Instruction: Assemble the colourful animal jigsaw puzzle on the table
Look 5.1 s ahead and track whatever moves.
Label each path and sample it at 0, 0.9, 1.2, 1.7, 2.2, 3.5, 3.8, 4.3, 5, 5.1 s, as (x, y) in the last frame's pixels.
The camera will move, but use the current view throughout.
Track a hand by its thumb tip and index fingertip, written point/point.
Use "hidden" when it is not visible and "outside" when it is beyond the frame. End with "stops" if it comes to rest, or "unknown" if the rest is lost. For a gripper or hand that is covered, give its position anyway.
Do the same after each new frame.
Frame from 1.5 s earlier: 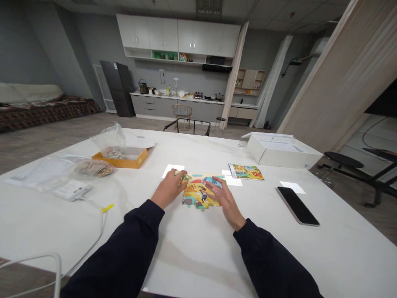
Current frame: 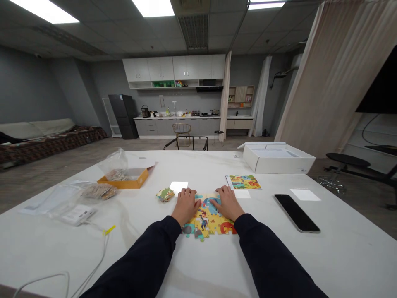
left hand: (198, 199)/(197, 194) (192, 201)/(194, 195) (190, 205)/(196, 203) (188, 204)/(192, 202) (192, 199)/(189, 202) (188, 203)/(191, 203) (185, 201)/(190, 198) (188, 205)/(188, 205) (193, 208)/(189, 205) (193, 206)/(188, 207)
right hand: (211, 199)/(215, 193) (217, 201)/(213, 193) (217, 201)/(214, 195) (217, 200)/(215, 197) (220, 195)/(218, 195) (225, 199)/(216, 190) (227, 192)/(220, 184) (228, 205)/(216, 200) (220, 201)/(224, 198) (220, 202)/(223, 199)

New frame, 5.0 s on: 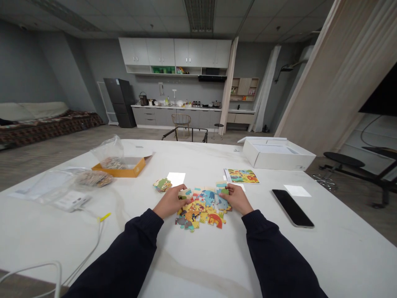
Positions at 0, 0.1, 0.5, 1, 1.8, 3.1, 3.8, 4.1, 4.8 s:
left hand: (190, 200)/(186, 197) (190, 198)/(185, 198) (195, 196)/(192, 194) (199, 193)/(198, 186) (209, 195)/(211, 185) (207, 190)/(208, 186) (217, 192)/(211, 188) (221, 200)/(213, 192) (212, 187)/(210, 182)
right hand: (217, 194)/(221, 192) (218, 195)/(220, 192) (219, 198)/(225, 198) (221, 198)/(217, 192) (221, 192)/(220, 191) (212, 196)/(209, 194) (219, 184)/(216, 187) (219, 185)/(219, 188) (218, 184)/(214, 190)

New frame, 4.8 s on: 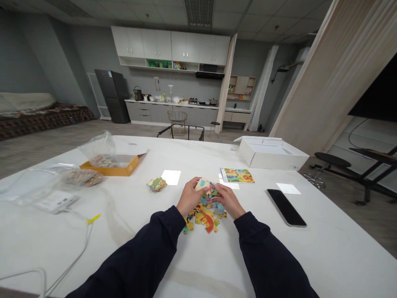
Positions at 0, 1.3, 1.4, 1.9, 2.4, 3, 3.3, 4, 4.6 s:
bunch of yellow animal jigsaw pieces: (204, 214) (204, 214) (204, 214) (204, 214) (204, 214) (195, 213) (196, 213) (198, 213) (201, 218)
left hand: (209, 187)/(206, 182) (162, 184)/(162, 172) (158, 186)/(159, 175) (169, 189)/(164, 175) (166, 186)/(166, 180) (187, 216)/(186, 204) (191, 214)/(195, 200) (184, 208)/(188, 194) (184, 235)/(192, 220)
right hand: (214, 185)/(211, 190) (216, 183)/(215, 180) (216, 183)/(214, 180) (215, 184)/(214, 181) (213, 185)/(212, 182) (197, 213)/(197, 198) (197, 215)/(197, 199) (211, 200)/(214, 191) (223, 220)/(222, 202)

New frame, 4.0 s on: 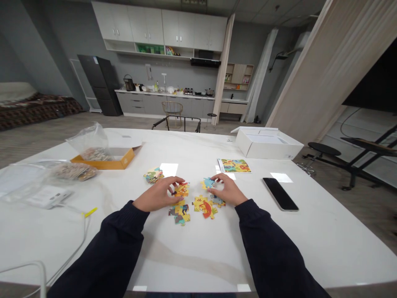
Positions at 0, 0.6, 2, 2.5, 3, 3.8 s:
bunch of yellow animal jigsaw pieces: (197, 203) (200, 207) (189, 201) (201, 203) (207, 181) (208, 169)
left hand: (183, 198)/(185, 184) (183, 224)/(190, 209) (178, 211)/(182, 198) (204, 218)/(207, 196) (209, 186)/(210, 177) (195, 177)/(198, 170)
right hand: (209, 190)/(211, 181) (221, 208)/(219, 192) (201, 212)/(200, 194) (220, 196)/(213, 184) (224, 183)/(223, 176) (223, 184)/(223, 182)

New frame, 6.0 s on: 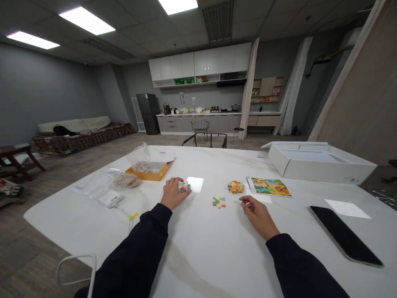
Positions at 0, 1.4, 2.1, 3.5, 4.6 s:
cream, teal and red jigsaw piece: (184, 185) (227, 204) (226, 203) hidden (226, 204)
blue and cream jigsaw piece: hidden (182, 189) (182, 189) (225, 206) (238, 206)
left hand: (188, 190)/(183, 182) (224, 212)/(223, 199) (221, 208)/(226, 205) (229, 214)/(230, 199) (228, 210)/(230, 208)
right hand: (242, 204)/(239, 202) (238, 210)/(231, 207) (236, 213)/(232, 207) (235, 201)/(234, 195) (241, 202)/(241, 199)

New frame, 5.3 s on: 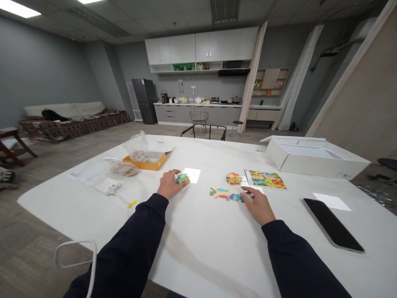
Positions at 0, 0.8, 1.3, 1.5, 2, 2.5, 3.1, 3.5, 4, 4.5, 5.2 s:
green, blue and cream jigsaw piece: (182, 177) (215, 194) (219, 198) (220, 205) (253, 194) (253, 195) (253, 193) (255, 195) (260, 195) (259, 202) (254, 200)
left hand: (185, 183)/(180, 174) (218, 203)/(214, 184) (220, 209)/(219, 188) (221, 215)/(224, 192) (219, 208)/(223, 195) (218, 210)/(222, 201) unknown
right hand: (242, 193)/(241, 188) (242, 190)/(239, 185) (232, 195)/(229, 188) (225, 196)/(223, 190) (258, 191)/(257, 188) (259, 192)/(256, 189) (256, 193)/(261, 191) (258, 197)/(258, 191) (261, 188)/(264, 186) (257, 192)/(257, 192) (255, 198)/(255, 191)

